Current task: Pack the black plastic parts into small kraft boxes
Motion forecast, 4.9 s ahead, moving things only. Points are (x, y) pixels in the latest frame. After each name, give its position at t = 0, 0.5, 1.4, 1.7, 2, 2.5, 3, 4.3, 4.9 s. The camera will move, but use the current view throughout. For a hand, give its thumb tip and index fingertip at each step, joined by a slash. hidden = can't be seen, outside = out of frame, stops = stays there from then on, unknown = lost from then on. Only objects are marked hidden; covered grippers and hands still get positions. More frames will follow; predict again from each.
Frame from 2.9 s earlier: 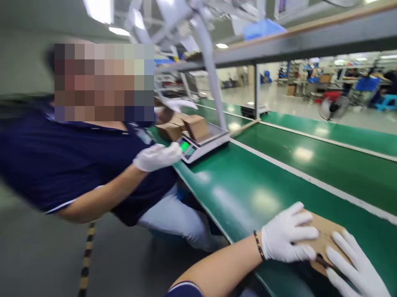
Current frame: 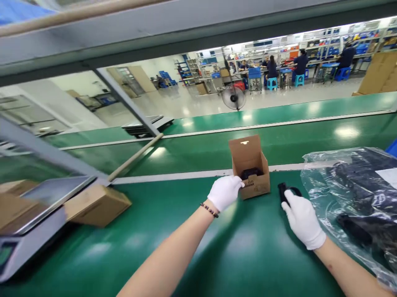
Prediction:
small kraft box: (250, 169) (175, 260) (196, 264) (200, 262) (205, 254) (204, 248) (204, 245) (111, 260) hidden
black plastic ring part: (288, 195) (210, 234) hidden hidden hidden hidden hidden hidden hidden
left hand: (242, 183)/(240, 187) (208, 258)/(195, 218) (225, 272)/(215, 234) (222, 272)/(222, 235) (216, 259)/(224, 238) (220, 246)/(208, 215) (221, 246)/(210, 216) (169, 234)/(168, 221) unknown
right hand: (286, 205)/(285, 192) (212, 250)/(211, 234) (233, 267)/(232, 229) (239, 262)/(233, 234) (242, 251)/(235, 245) (233, 260)/(221, 259) (233, 257)/(224, 254) unknown

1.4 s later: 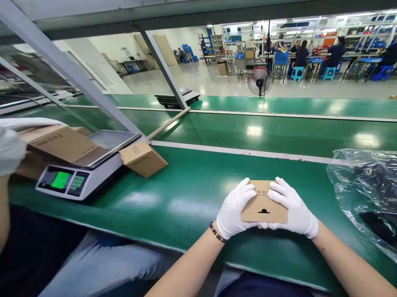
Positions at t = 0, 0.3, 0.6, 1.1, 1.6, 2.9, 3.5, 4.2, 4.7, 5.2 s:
small kraft box: (264, 203) (265, 203) (267, 200) (262, 197) (262, 196) (186, 190) hidden hidden hidden hidden
clear plastic bag: (366, 194) (366, 194) (366, 194) (366, 194) (366, 194) (366, 194) (366, 194) (366, 194) outside outside
pile of black plastic parts: (375, 188) (375, 188) (375, 188) (375, 188) (375, 188) (375, 188) (375, 188) (375, 188) (395, 207) (372, 182)
left hand: (262, 224)/(258, 193) (261, 223)/(264, 195) (256, 212)/(264, 198) (257, 205)/(246, 180) (257, 206)/(248, 180) (208, 189)/(207, 179) unknown
right hand: (269, 222)/(270, 193) (273, 220)/(270, 197) (276, 213)/(270, 206) (268, 217)/(260, 214) (268, 215)/(264, 210) unknown

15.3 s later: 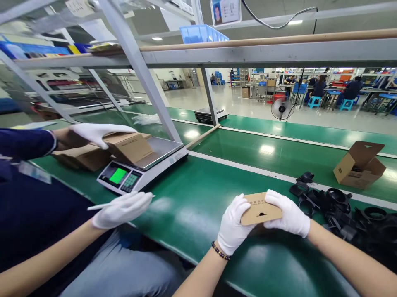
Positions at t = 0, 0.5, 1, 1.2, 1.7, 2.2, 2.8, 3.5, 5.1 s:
small kraft box: (261, 210) (257, 212) (257, 210) (258, 210) (256, 214) (257, 212) (256, 211) (258, 212) (142, 146)
left hand: (257, 223)/(251, 203) (255, 225)/(257, 204) (253, 219)/(256, 205) (248, 212)/(252, 204) (246, 212)/(245, 197) (248, 213)/(247, 203) (249, 215)/(248, 203) (251, 216)/(251, 201) (242, 161)/(239, 150)
right hand: (265, 225)/(265, 201) (268, 222)/(263, 210) (271, 213)/(264, 206) (275, 219)/(263, 209) (273, 223)/(261, 213) (274, 220)/(270, 210) (274, 222)/(271, 214) (278, 223)/(271, 215) (292, 226)/(287, 223)

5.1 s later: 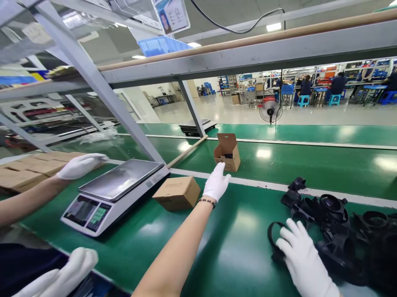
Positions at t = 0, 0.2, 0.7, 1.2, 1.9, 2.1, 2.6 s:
small kraft box: (227, 153) (228, 148) (236, 168) hidden outside outside outside
black plastic ring part: (279, 243) (271, 255) (270, 256) (263, 275) (247, 264) (253, 261) hidden
left hand: (227, 176)/(223, 164) (237, 160)/(228, 151) (230, 181)/(230, 183) (208, 288)/(210, 240) (232, 261)/(227, 230) (246, 258)/(229, 227) outside/(254, 257)
right hand: (286, 250)/(280, 247) (271, 265)/(267, 252) (269, 276)/(264, 266) (273, 295)/(271, 263) (279, 248)/(274, 221) (268, 246)/(271, 217) (271, 290)/(266, 249)

